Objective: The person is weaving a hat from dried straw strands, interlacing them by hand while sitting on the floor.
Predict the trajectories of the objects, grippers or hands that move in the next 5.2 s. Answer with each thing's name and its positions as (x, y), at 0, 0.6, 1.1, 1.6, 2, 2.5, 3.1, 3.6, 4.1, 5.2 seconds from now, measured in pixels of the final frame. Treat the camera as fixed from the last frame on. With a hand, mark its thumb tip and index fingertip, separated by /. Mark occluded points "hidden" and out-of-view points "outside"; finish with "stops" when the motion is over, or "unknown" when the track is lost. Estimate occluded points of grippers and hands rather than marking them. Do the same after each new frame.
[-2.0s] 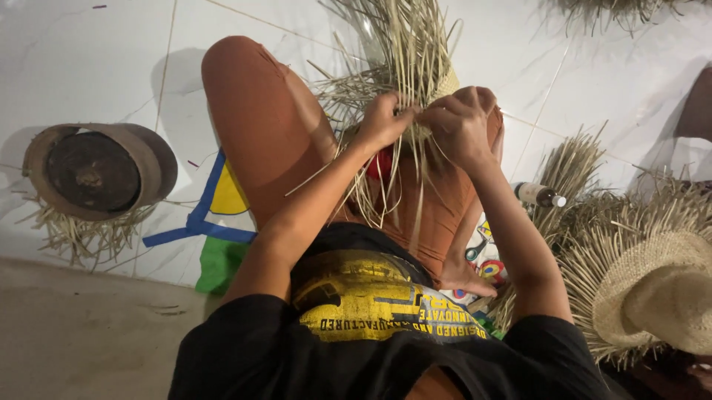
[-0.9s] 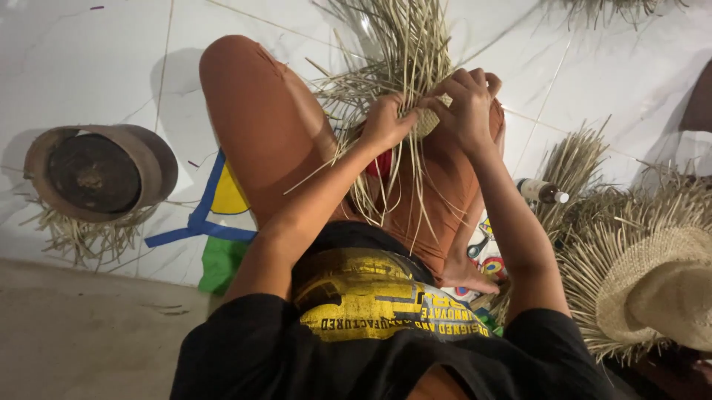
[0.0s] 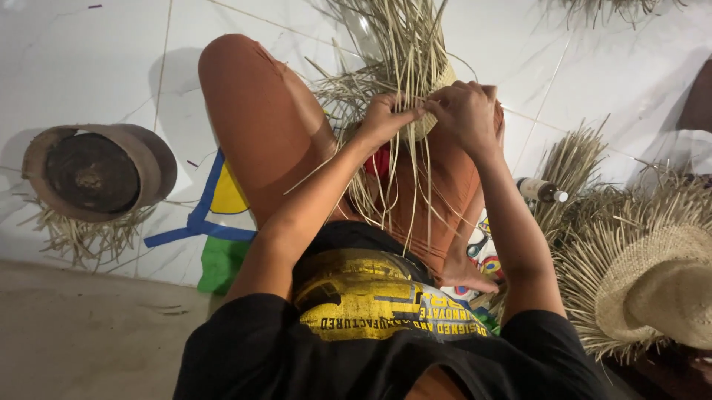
partly woven straw hat: (407, 89) (405, 86) (410, 75) (408, 73) (410, 76) (415, 81) (415, 82) (412, 80) (407, 77) (405, 79)
left hand: (421, 107)/(415, 103) (420, 112)/(418, 104) (378, 98)/(360, 128) (403, 96)/(391, 101) (413, 101)/(406, 86) (406, 110)/(397, 108) (400, 114)/(401, 109) (401, 116)/(401, 116) (403, 112)/(405, 109) (403, 108)/(405, 102)
right hand: (423, 106)/(434, 102) (404, 111)/(408, 109) (350, 122)/(355, 117) (388, 117)/(391, 108) (422, 107)/(425, 119) (430, 113)/(431, 125) (438, 111)/(436, 117) (421, 86)/(425, 82) (403, 111)/(413, 106) (404, 103)/(419, 101)

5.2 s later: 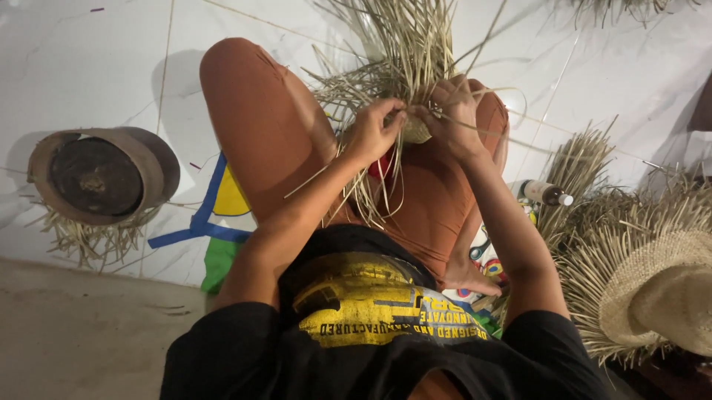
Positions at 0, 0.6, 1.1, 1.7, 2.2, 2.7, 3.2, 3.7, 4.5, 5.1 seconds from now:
left hand: (406, 116)/(407, 110) (411, 118)/(414, 111) (416, 117)/(414, 111) (415, 118)/(414, 118) (416, 118)/(407, 124) (411, 118)/(409, 122) (420, 120)/(400, 132) (417, 118)/(400, 129) (422, 107)/(414, 119) (419, 114)/(413, 111)
right hand: (406, 111)/(421, 109) (408, 112)/(424, 107) (411, 107)/(419, 104) (412, 108)/(424, 109) (417, 112)/(417, 117) (409, 126)/(417, 126) (416, 110)/(426, 115) (417, 116)/(429, 118) (417, 143)/(425, 143) (424, 123)/(430, 120)

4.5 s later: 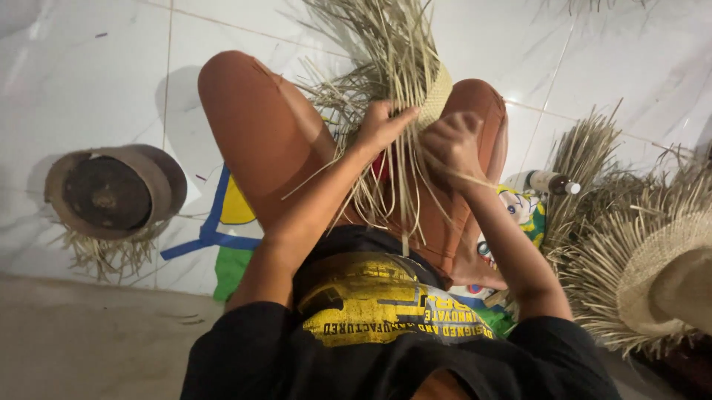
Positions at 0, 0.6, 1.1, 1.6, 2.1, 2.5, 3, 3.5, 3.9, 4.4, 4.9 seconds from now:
left hand: (417, 109)/(410, 121) (416, 116)/(410, 113) (406, 104)/(395, 122) (393, 130)/(390, 124) (394, 126)/(391, 124) (396, 124)/(397, 121) (398, 124)/(398, 121) (400, 121)/(399, 119) (399, 120)/(398, 118) (400, 122)/(397, 117) (400, 126)/(405, 122)
right hand: (415, 144)/(422, 144) (420, 125)/(425, 122) (423, 118)/(434, 131) (415, 124)/(423, 135) (416, 126)/(424, 138) (435, 121)/(431, 116) (395, 122)/(411, 117) (399, 113)/(411, 121) (398, 129)/(404, 126) (401, 119)/(404, 116) (397, 121)/(412, 119)

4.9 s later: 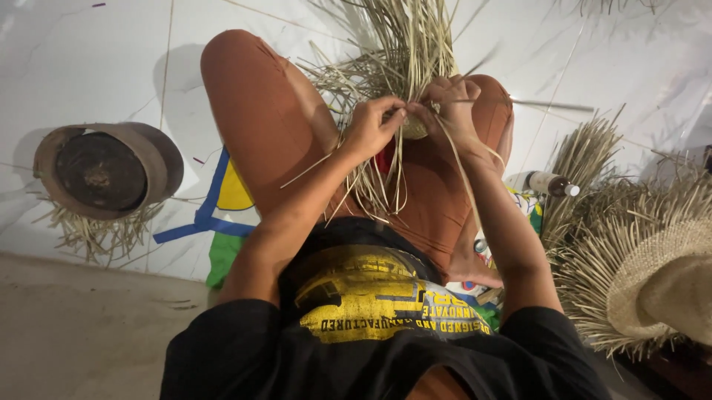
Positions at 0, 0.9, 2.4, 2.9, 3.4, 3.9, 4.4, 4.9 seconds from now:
left hand: (404, 115)/(409, 111) (409, 112)/(409, 108) (414, 113)/(402, 122) (422, 110)/(400, 126) (418, 112)/(401, 125) (418, 114)/(416, 113) (415, 113)/(417, 105) (420, 108)/(416, 110)
right hand: (402, 109)/(418, 108) (407, 122)/(411, 122) (417, 107)/(427, 107) (418, 105)/(423, 105) (418, 106)/(419, 106) (420, 102)/(421, 107) (417, 96)/(427, 99) (423, 124)/(422, 118)

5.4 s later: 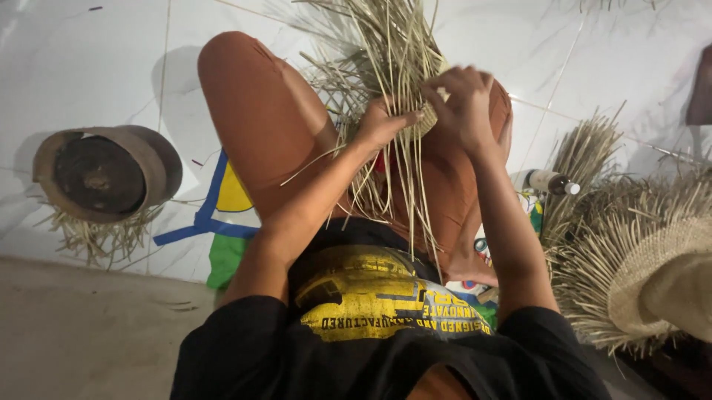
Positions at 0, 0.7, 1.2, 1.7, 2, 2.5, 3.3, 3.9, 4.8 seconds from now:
left hand: (420, 113)/(414, 103) (410, 116)/(414, 109) (401, 119)/(396, 109) (391, 120)/(389, 113) (394, 117)/(394, 112) (396, 113)/(400, 110) (398, 107)/(398, 97) (404, 107)/(405, 102) (409, 113)/(407, 105)
right hand: (419, 93)/(424, 88) (367, 162)/(371, 160) (412, 119)/(415, 130) (419, 119)/(420, 127) (433, 113)/(431, 106) (404, 109)/(409, 102) (406, 105)/(408, 104) (401, 121)/(407, 117) (410, 101)/(424, 102)

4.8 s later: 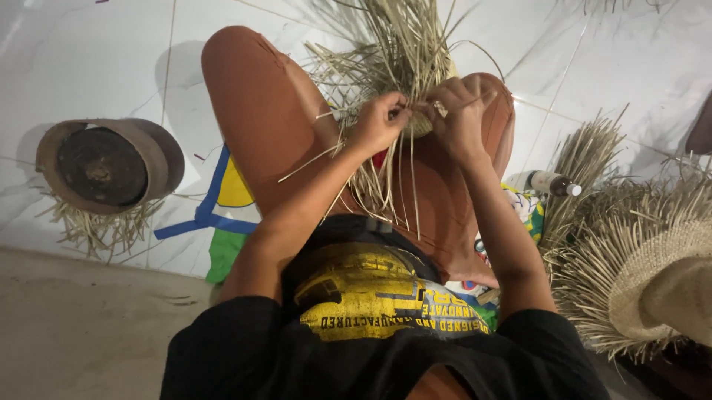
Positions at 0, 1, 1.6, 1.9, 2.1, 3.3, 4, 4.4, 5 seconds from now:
left hand: (412, 112)/(410, 104) (416, 115)/(407, 117) (417, 113)/(400, 122) (419, 110)/(404, 115) (421, 107)/(407, 117) (427, 108)/(415, 103) (419, 109)/(413, 106) (407, 125)/(411, 105) (416, 110)/(416, 107)
right hand: (414, 100)/(428, 101) (416, 110)/(426, 108) (419, 106)/(425, 110) (419, 109)/(429, 113) (414, 115)/(419, 117) (422, 111)/(423, 100) (420, 113)/(426, 111) (351, 147)/(359, 142) (422, 94)/(423, 89)

